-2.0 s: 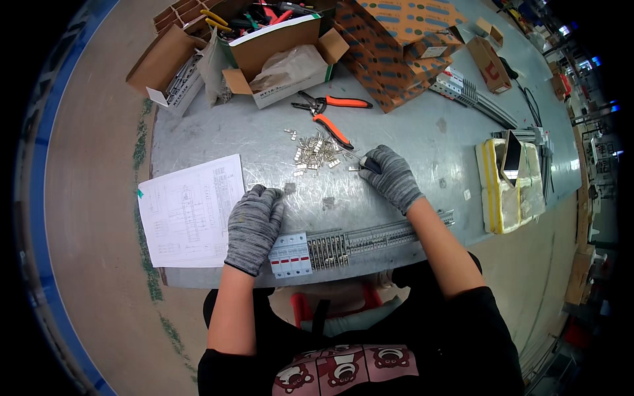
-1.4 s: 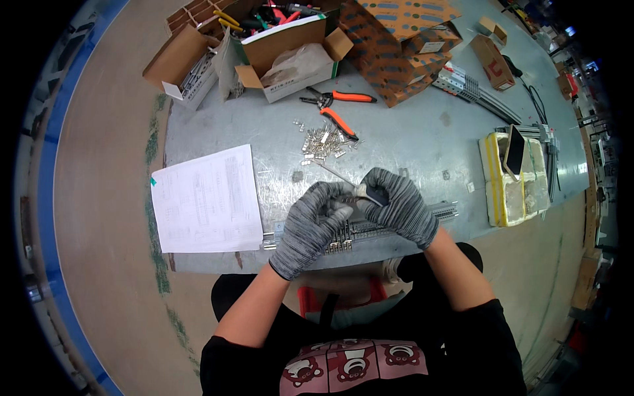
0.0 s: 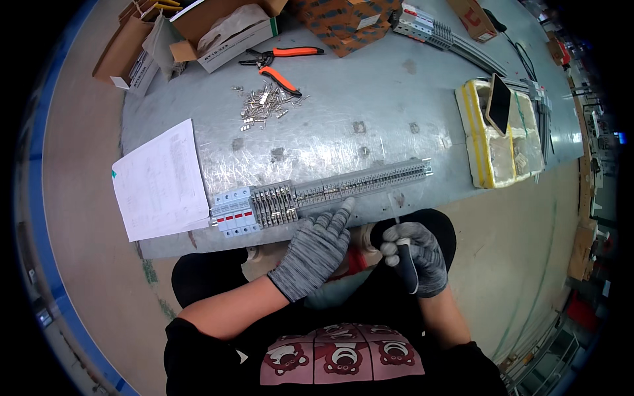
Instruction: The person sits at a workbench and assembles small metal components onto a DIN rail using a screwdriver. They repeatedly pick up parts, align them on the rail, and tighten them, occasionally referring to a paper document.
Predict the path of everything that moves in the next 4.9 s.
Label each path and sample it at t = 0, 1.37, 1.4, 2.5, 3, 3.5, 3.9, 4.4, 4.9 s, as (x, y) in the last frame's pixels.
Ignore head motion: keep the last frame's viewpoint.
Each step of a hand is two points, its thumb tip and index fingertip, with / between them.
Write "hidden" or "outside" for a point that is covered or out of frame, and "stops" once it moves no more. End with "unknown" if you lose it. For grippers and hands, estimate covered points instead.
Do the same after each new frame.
black and gray screwdriver: (404, 252) (393, 227) stops
left hand: (338, 243)/(336, 234) (330, 250)/(334, 239) (331, 252)/(335, 241) (327, 257)/(337, 247) (325, 252)/(338, 241) (334, 247)/(349, 232) (338, 211)/(343, 182) (368, 186)/(382, 171) (372, 177)/(380, 177)
right hand: (410, 248)/(400, 231) (363, 215)/(368, 209) (363, 215)/(367, 210) (369, 214)/(373, 208) stops

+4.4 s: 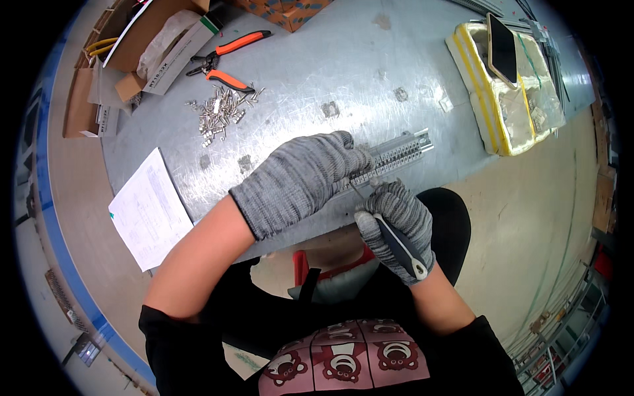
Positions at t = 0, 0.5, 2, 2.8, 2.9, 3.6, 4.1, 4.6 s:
black and gray screwdriver: (386, 230) (388, 227) (389, 226) (410, 220) (408, 220) (392, 223) (387, 225) (382, 229)
left hand: (349, 182)/(366, 159) (355, 168)/(368, 163) (354, 171)/(374, 164) (310, 231)/(323, 215) (329, 244)/(344, 232) (347, 265)/(363, 255) (351, 267)/(358, 254) (352, 266)/(361, 251)
right hand: (357, 213)/(365, 208) (355, 213)/(366, 207) (360, 210)/(367, 207) (380, 204)/(384, 203) (376, 205)/(384, 204) (364, 209)/(371, 211) (357, 214)/(368, 213) (349, 218)/(354, 213)

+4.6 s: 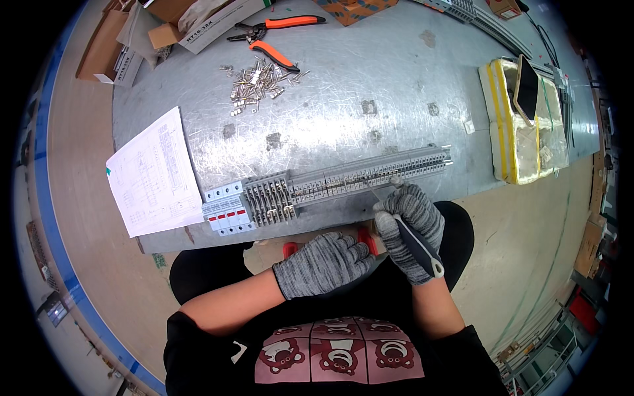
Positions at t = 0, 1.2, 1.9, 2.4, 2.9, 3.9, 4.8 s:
black and gray screwdriver: (404, 229) (424, 212) (446, 174) (447, 181) (465, 180) (381, 86) (341, 82)
DIN rail with terminal blocks and breakers: (329, 184) (324, 182) (344, 171) (327, 184) (325, 186) (315, 190) (315, 190)
left hand: (357, 264)/(367, 250) (372, 193)/(366, 171) (348, 181)/(345, 153) (339, 196)/(347, 171) (341, 197)/(347, 178) (287, 83)/(283, 77) (291, 69)/(283, 63)
right hand: (375, 213)/(379, 209) (393, 191)/(398, 190) (412, 161)/(413, 157) (415, 167)/(414, 176) (438, 163)/(432, 166) (387, 91)/(379, 64) (332, 56)/(332, 52)

